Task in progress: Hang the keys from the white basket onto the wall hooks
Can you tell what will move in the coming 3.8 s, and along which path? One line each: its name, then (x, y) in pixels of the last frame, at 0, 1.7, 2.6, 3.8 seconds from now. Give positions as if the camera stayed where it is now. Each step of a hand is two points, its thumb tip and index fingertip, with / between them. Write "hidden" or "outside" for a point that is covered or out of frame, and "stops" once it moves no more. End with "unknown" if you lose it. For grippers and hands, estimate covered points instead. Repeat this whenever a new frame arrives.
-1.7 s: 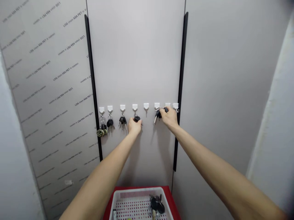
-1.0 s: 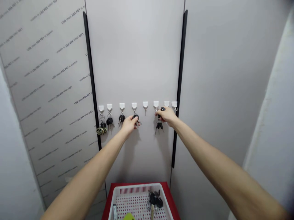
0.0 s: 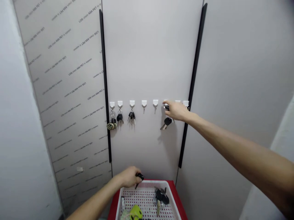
ring of small black-headed keys: (132, 117) (128, 102) hidden hidden
keys with round gold charm: (111, 125) (108, 115) hidden hidden
pair of black-headed keys: (120, 118) (112, 111) hidden hidden
left hand: (140, 180)/(142, 183) (115, 103)/(112, 103) (148, 191)/(148, 191) (139, 130)/(142, 148)
right hand: (168, 111)/(165, 106) (133, 97)/(132, 99) (156, 181)/(154, 186) (158, 130)/(157, 147)

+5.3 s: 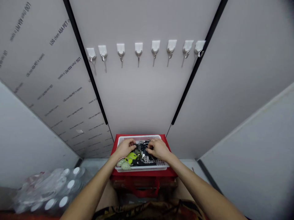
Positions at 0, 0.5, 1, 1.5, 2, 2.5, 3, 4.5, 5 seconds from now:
keys with large black heads: hidden (150, 143) (175, 92) (196, 62) (192, 70) stops
key bunch on silver carabiner: hidden hidden hidden hidden hidden hidden hidden (159, 120) (179, 83)
left hand: (135, 147)/(135, 146) (138, 141)/(140, 137) (176, 97)/(174, 91) (193, 70)/(196, 63) (153, 132)/(155, 129) (145, 146)/(149, 142) (142, 143)/(147, 143) (150, 124)/(157, 118) (176, 82)/(177, 79)
right hand: (147, 150)/(149, 151) (153, 137)/(153, 140) (183, 84)/(181, 87) (207, 53)/(205, 54) (170, 121)/(166, 121) (154, 149)/(151, 143) (151, 148)/(150, 149) (167, 106)/(163, 109) (189, 56)/(186, 61)

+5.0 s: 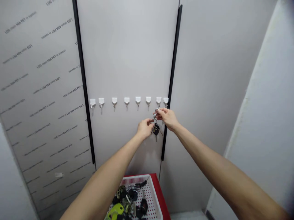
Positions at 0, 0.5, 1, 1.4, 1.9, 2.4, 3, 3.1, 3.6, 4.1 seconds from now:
key bunch on silver carabiner: (156, 125) (159, 119) (156, 122) stops
black keys with oval fob: hidden hidden hidden hidden hidden hidden (140, 194) (140, 189) (145, 130) (148, 115)
left hand: (153, 124)/(154, 122) (155, 117)/(156, 114) (133, 180)/(135, 176) (123, 197)/(127, 191) (118, 192)/(122, 190) (122, 194)/(126, 190) (134, 202)/(140, 190) (137, 197)/(142, 182) (144, 131)/(146, 131) (143, 128)/(143, 124)
right hand: (157, 110)/(156, 112) (159, 105)/(159, 106) (145, 172)/(141, 171) (134, 196)/(131, 191) (138, 183)/(135, 185) (145, 206)/(142, 206) (145, 190)/(143, 194) (143, 182)/(142, 185) (147, 122)/(147, 125) (152, 108)/(149, 109)

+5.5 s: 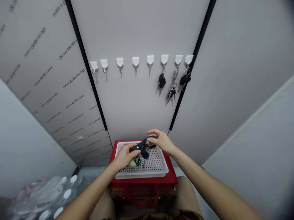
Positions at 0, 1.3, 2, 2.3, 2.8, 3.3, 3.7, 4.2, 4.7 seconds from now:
black strap keychain with green charms: (139, 153) (149, 97) (146, 104) stops
black keys on metal clip: hidden hidden hidden hidden (142, 150) (140, 137) (137, 132) (135, 96) (134, 85)
left hand: (140, 151)/(142, 146) (151, 86)/(152, 90) (135, 144)/(137, 140) (139, 155)/(142, 151) (140, 155)/(143, 149) (140, 138)/(142, 139) (135, 135)/(135, 132) (138, 93)/(140, 100) (137, 79)/(138, 85)
right hand: (148, 139)/(148, 134) (150, 73)/(153, 73) (150, 144)/(147, 143) (149, 150)/(146, 148) (147, 146)/(146, 146) (144, 138)/(144, 137) (147, 131)/(148, 133) (138, 90)/(137, 89) (138, 81)/(133, 76)

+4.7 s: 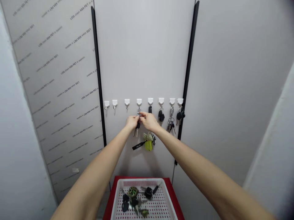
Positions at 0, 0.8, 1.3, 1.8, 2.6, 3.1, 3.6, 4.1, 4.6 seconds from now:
ring of small black-headed keys: (149, 193) (146, 193) (142, 185) (142, 184) (127, 171) (125, 118) (127, 117) stops
left hand: (141, 115)/(141, 120) (140, 197)/(144, 191) (141, 190)/(143, 181) (141, 185)/(141, 189) (127, 165)/(128, 173) (123, 119)/(123, 116) (122, 130)/(123, 123) (127, 194)/(132, 190) (128, 197)/(132, 194)
right hand: (142, 118)/(138, 113) (153, 196)/(151, 197) (145, 188)/(147, 191) (145, 184)/(145, 187) (131, 171)/(131, 170) (126, 112)/(125, 114) (131, 118)/(129, 116) (137, 195)/(134, 191) (138, 211)/(138, 206)

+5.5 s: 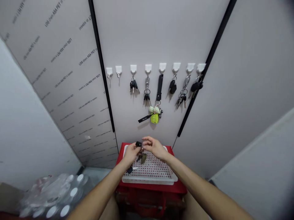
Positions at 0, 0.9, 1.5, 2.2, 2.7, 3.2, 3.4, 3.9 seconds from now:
keys with round gold charm: (141, 153) (130, 123) (120, 93) stops
pair of black-headed keys: (130, 169) (130, 169) (130, 169) (128, 165) (135, 149) (127, 142) (125, 140) (112, 118)
left hand: (143, 148)/(144, 147) (130, 117)/(133, 114) (116, 85)/(118, 85) (130, 152)/(134, 149) (134, 151)/(135, 145) (129, 141)/(128, 138) (128, 138)/(127, 135) (111, 116)/(109, 110)
right hand: (143, 147)/(143, 141) (131, 111)/(132, 114) (121, 80)/(117, 78) (127, 168)/(129, 162) (136, 147)/(136, 144) (135, 145)/(133, 144) (135, 138)/(132, 140) (118, 116)/(118, 117)

